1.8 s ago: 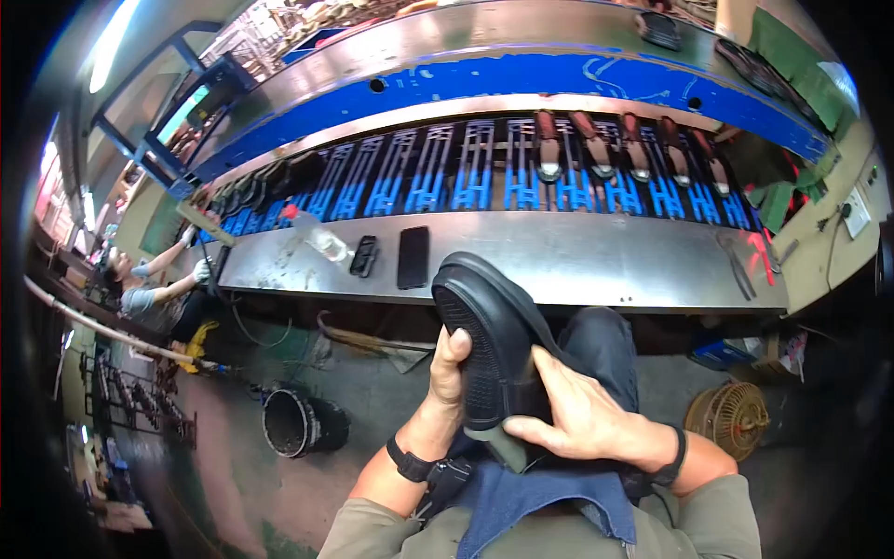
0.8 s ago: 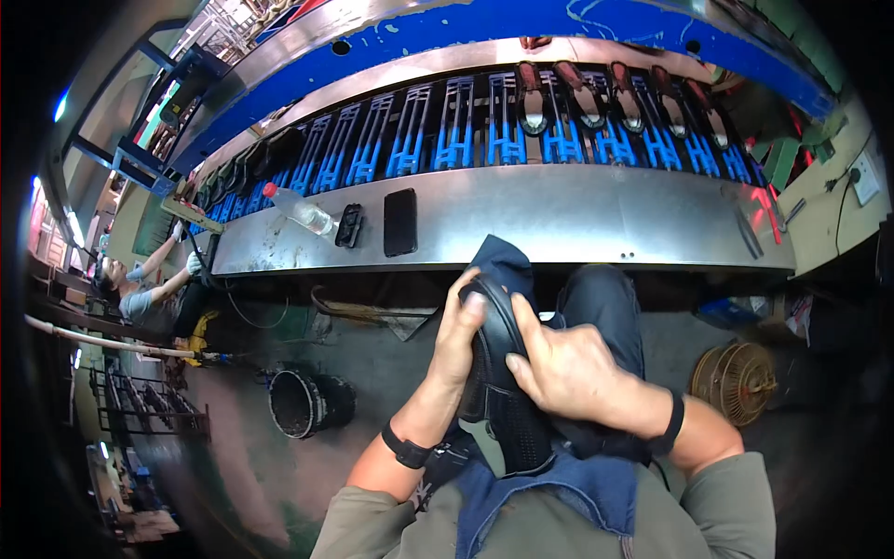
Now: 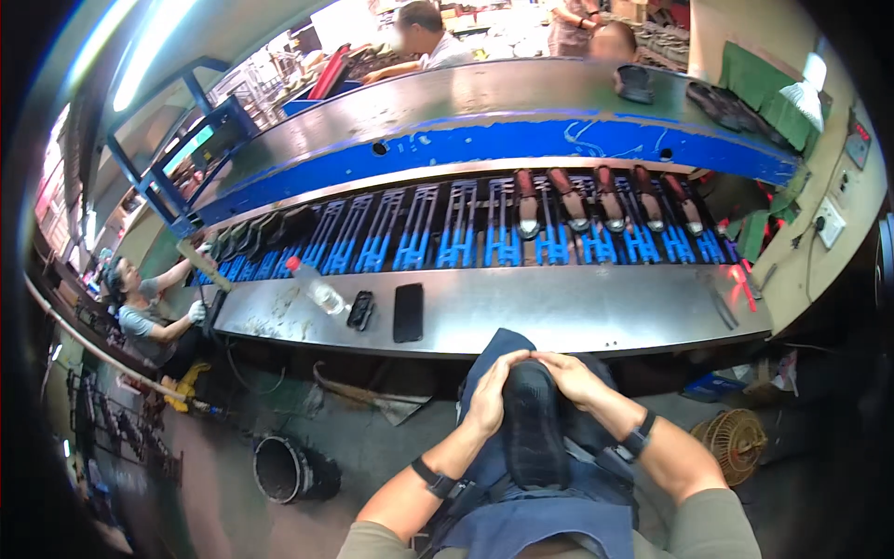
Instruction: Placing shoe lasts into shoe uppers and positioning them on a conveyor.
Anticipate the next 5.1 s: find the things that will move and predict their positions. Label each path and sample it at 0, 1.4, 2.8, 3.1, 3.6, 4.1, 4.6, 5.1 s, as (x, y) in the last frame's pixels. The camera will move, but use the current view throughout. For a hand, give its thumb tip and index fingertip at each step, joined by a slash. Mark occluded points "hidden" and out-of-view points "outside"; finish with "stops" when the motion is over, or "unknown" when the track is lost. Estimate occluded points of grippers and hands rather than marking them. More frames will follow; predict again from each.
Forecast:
black shoe with sole on green last: (534, 423) (550, 375) (595, 382) (596, 357) (410, 258) (319, 221) stops
black shoe upper on green last: (527, 204) (527, 204) (527, 204) (527, 204) (556, 234) (580, 261) (641, 288) (647, 285)
left hand: (500, 358)/(522, 353) (541, 376)/(538, 361) (544, 426)/(550, 453) (589, 430)/(580, 380) (408, 238)/(388, 231) (533, 279)/(539, 243) (724, 149)/(733, 123) (737, 130)/(731, 115)
right hand: (538, 362)/(533, 358) (556, 382)/(567, 354) (656, 377)/(641, 361) (643, 345)/(617, 359) (492, 232)/(501, 215) (612, 307)/(607, 281) (659, 333)/(667, 305) (845, 216)/(843, 194)

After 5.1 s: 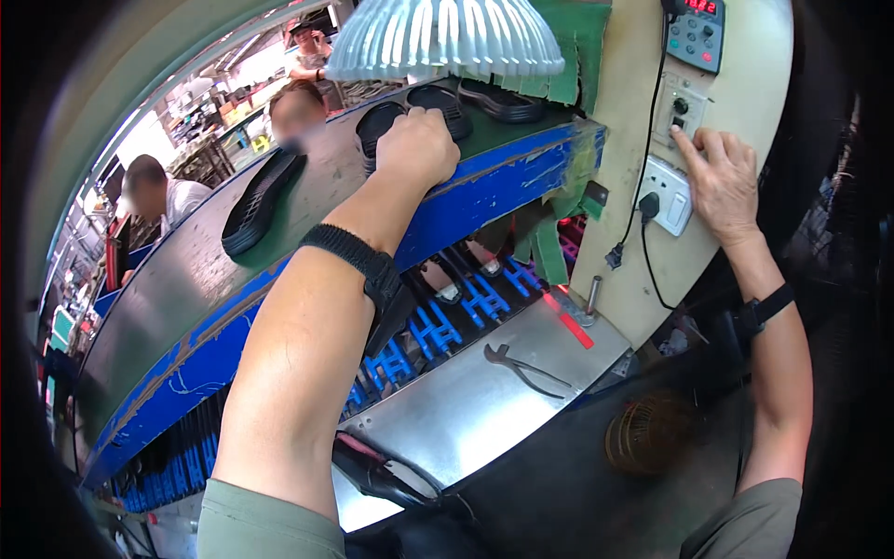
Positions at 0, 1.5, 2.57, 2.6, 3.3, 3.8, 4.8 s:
black shoe upper on green last: (384, 471) outside outside outside hidden outside outside
black rubber sole: (380, 131) outside outside outside outside outside outside
left hand: (438, 145)/(426, 124) outside outside outside unknown
right hand: (696, 163)/(680, 128) outside outside outside outside outside outside

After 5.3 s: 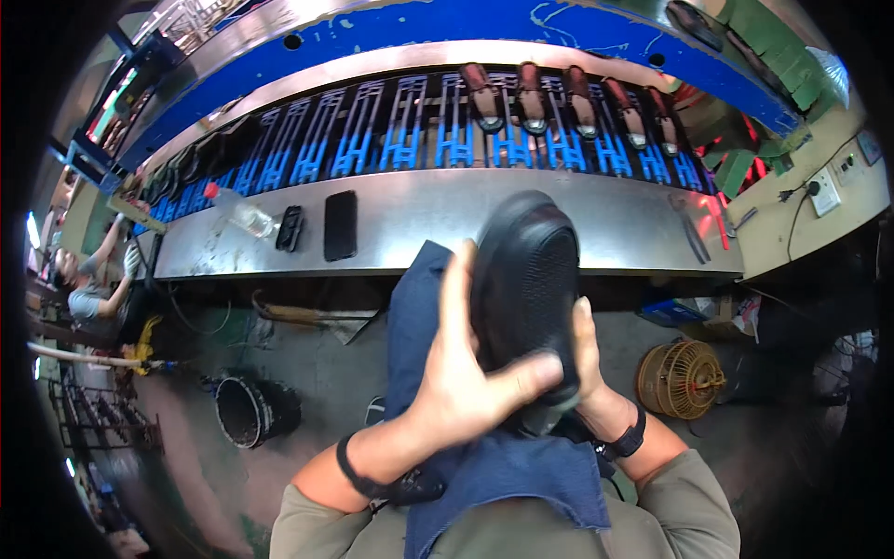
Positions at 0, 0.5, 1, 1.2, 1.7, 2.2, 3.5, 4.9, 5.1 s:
black shoe upper on green last: (534, 307) (452, 377) (513, 390) (513, 406) (506, 414) (486, 402) (516, 347) (506, 221) (523, 247)
black rubber sole: (500, 252) (480, 316) (529, 345) (531, 356) (513, 352) (492, 359) (517, 345) (509, 244) (527, 279)
left hand: (555, 367)/(468, 245) (406, 323)/(459, 293) (497, 358)/(453, 267) (498, 365)/(459, 278) (488, 373)/(458, 285) (463, 348)/(437, 281) (490, 257)/(506, 269) (510, 302)/(508, 284) (518, 335)/(517, 286)
right hand: (578, 297)/(510, 288) (486, 353)/(494, 280) (488, 397)/(502, 292) (493, 401)/(503, 301) (514, 378)/(487, 313) (488, 396)/(484, 315) (529, 248)/(516, 269) (522, 293)/(518, 273) (540, 333)/(515, 319)

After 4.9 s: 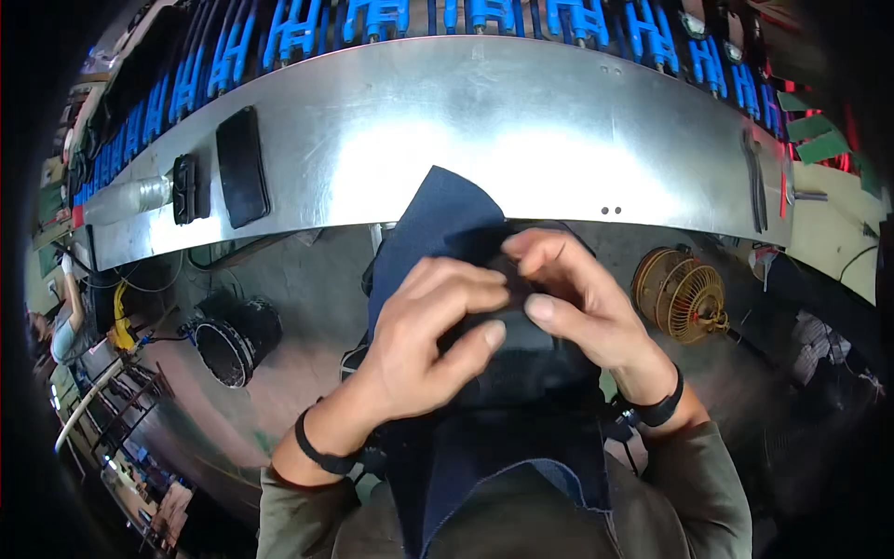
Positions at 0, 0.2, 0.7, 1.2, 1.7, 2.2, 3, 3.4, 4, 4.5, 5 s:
black shoe upper on green last: (511, 314) (519, 415) outside (531, 476) (525, 348) outside (270, 32) (95, 98) stops
black rubber sole: (514, 356) outside hidden (582, 511) (571, 308) (659, 557) (271, 44) outside hidden hidden hidden
black shoe upper on green last: outside outside outside outside outside outside outside (742, 210) (712, 175) (700, 177) (762, 530)
left hand: (501, 349)/(500, 315) (509, 469)/(517, 350) (526, 556)/(341, 450) (523, 405)/(483, 284) (528, 301)/(485, 225) (498, 396)/(459, 326) (267, 15)/(250, 7) (511, 87)/(550, 11) unknown
right hand: (525, 334)/(520, 274) (544, 463)/(508, 421) (516, 501)/(650, 372) (533, 401)/(558, 284) (539, 297)/(544, 224) (720, 376)/(708, 310) outside (696, 221)/(708, 191) (654, 181)/(687, 162) (654, 181)/(686, 158) (735, 345)/(805, 323)

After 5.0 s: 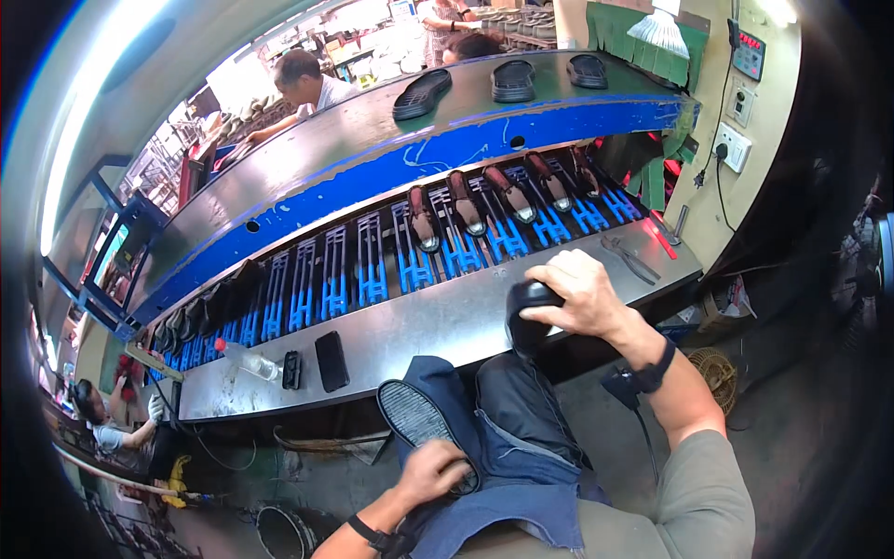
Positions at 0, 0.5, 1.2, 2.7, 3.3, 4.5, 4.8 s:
black shoe upper on green last: (531, 316) (525, 425) (470, 473) (482, 448) (522, 430) (402, 432) (415, 457)
black rubber sole: (423, 430) (434, 452) (469, 454) (478, 454) (523, 409) (447, 390) (450, 417)
left hand: (470, 468)/(462, 456) (343, 410)/(372, 385) (386, 427)/(434, 404) (472, 457)/(437, 394) (493, 429)/(467, 369) (373, 408)/(387, 384) (384, 439)/(409, 394)
right hand: (529, 314)/(535, 278) (556, 413)/(519, 427) (501, 449)/(463, 453) (510, 434)/(479, 441) (539, 393)/(488, 404) (451, 465)/(445, 424) (414, 445)/(396, 381)

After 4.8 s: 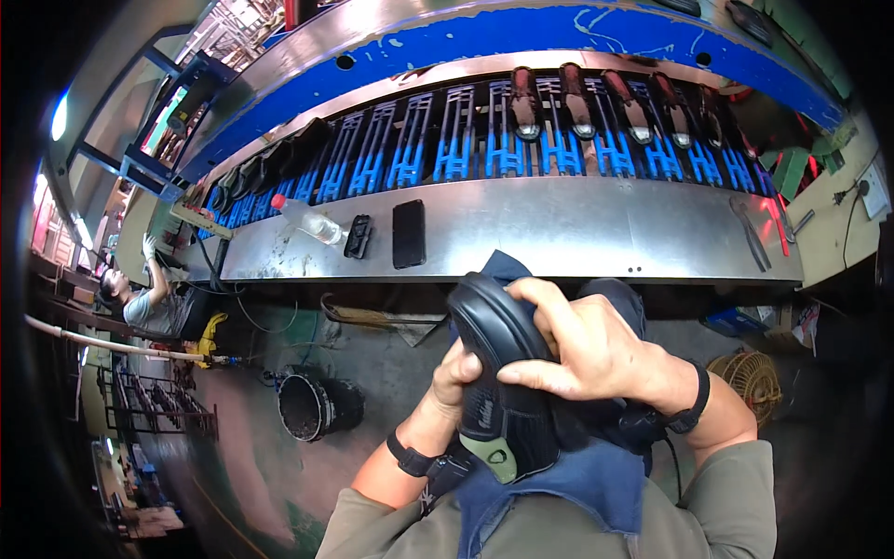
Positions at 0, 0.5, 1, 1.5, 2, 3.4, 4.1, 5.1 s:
black shoe upper on green last: (500, 384) (513, 386) (521, 387) (552, 323) (565, 329) (582, 323) (566, 343) (576, 314)
black rubber sole: (517, 321) (541, 334) (545, 349) (556, 378) (574, 402) (581, 347) (580, 290) (568, 337)
left hand: (476, 359)/(508, 298) (524, 347)/(491, 271) (487, 319)/(522, 294) (502, 321)/(525, 314) (554, 482)/(557, 473) (564, 310)/(579, 276) (581, 336)/(564, 272) (510, 310)/(519, 312)
right hand: (511, 375)/(516, 287) (550, 357)/(531, 303) (579, 440)/(566, 399) (554, 327)/(547, 288) (607, 468)/(605, 456) (604, 303)/(571, 299) (581, 331)/(594, 267) (680, 325)/(649, 298)

